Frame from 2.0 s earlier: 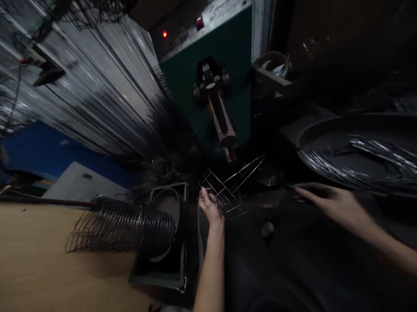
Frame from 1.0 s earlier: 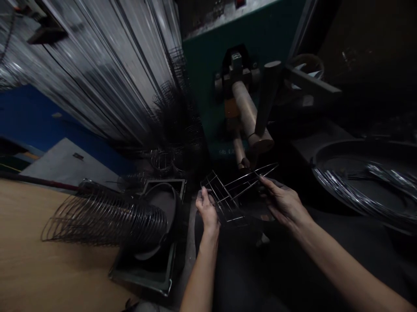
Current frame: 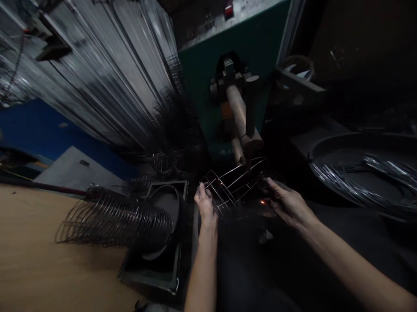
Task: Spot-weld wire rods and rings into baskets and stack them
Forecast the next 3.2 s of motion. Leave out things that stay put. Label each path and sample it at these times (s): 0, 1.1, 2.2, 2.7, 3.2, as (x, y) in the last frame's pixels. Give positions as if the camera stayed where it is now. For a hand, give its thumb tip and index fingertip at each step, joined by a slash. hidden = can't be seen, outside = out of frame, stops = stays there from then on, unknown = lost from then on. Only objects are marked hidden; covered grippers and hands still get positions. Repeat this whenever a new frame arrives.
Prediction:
wire basket frame: (231, 187) (174, 272) hidden hidden hidden
left hand: (203, 180)/(207, 184) (163, 250)/(178, 250) unknown

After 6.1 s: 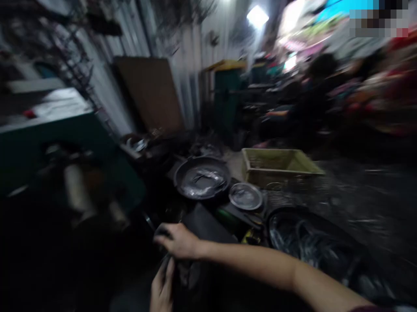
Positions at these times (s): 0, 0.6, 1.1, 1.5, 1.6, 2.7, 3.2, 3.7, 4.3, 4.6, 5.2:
wire basket frame: hidden (169, 277) (141, 253) (136, 248) (134, 247) (133, 244) (133, 243) (133, 243) (133, 243) (133, 243) (140, 245)
bent wire rod: hidden hidden hidden hidden hidden hidden hidden (219, 165) (167, 206) (170, 218) (134, 213)
left hand: (175, 262)/(175, 255) (169, 291)/(143, 271) (140, 264)/(105, 255) (135, 259)/(100, 249) (132, 258)/(97, 248) unknown
right hand: (158, 238)/(157, 238) (143, 245)/(146, 238) (118, 223)/(119, 220) (116, 221)/(119, 218) (117, 220)/(116, 219) (144, 197)/(143, 193) (213, 171)/(215, 172) (217, 153)/(216, 157) (193, 219)/(189, 226) (182, 250)/(178, 253) (126, 207)/(124, 206)

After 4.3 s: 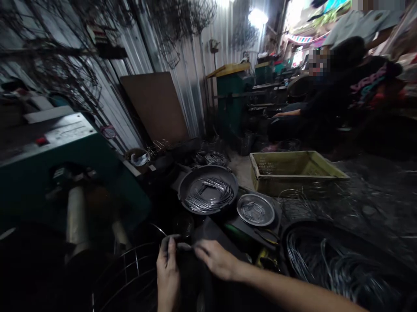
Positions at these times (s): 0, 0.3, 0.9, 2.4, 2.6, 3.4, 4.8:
wire basket frame: (127, 273) (127, 273) (137, 277) (127, 291) (128, 288) outside (182, 300)
bent wire rod: (163, 232) (167, 246) (130, 240) hidden hidden hidden hidden
left hand: (173, 239)/(179, 238) (168, 257)/(178, 251) (119, 292)/(89, 278) (105, 303)/(70, 294) (105, 300)/(73, 291) outside (147, 255)/(155, 258)
right hand: (192, 247)/(189, 254) (180, 286)/(176, 288) (122, 233)/(121, 232) (106, 250)/(113, 239) (103, 250)/(112, 241) (183, 258)/(182, 254) (151, 239)/(140, 232)

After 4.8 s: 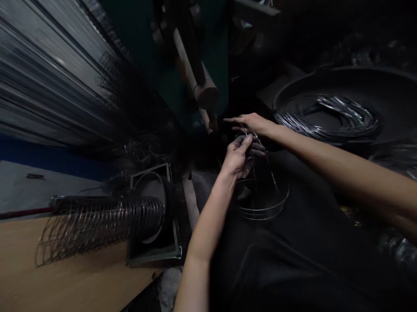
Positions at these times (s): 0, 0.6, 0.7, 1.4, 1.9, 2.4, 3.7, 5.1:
wire basket frame: (259, 182) (248, 187) (247, 190) (252, 184) (222, 157) (218, 145) (215, 144) (221, 150)
left hand: (253, 131)/(255, 140) (237, 140)/(239, 148) (240, 140)/(244, 147) (240, 199)/(237, 177) (224, 165)/(209, 153) (217, 153)/(201, 138) (208, 152)/(189, 138) (210, 151)/(190, 133)
right hand: (237, 127)/(226, 116) (252, 173)/(247, 172) (244, 183)/(242, 185) (230, 173)/(237, 170) (213, 130)/(222, 129) (207, 120)/(217, 119) (206, 116)/(216, 111) unknown

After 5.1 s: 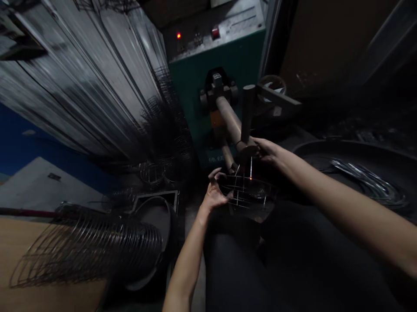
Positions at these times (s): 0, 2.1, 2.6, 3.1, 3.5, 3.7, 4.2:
wire basket frame: (248, 192) (297, 228) (297, 224) (300, 307) (302, 309) (297, 311) (297, 300)

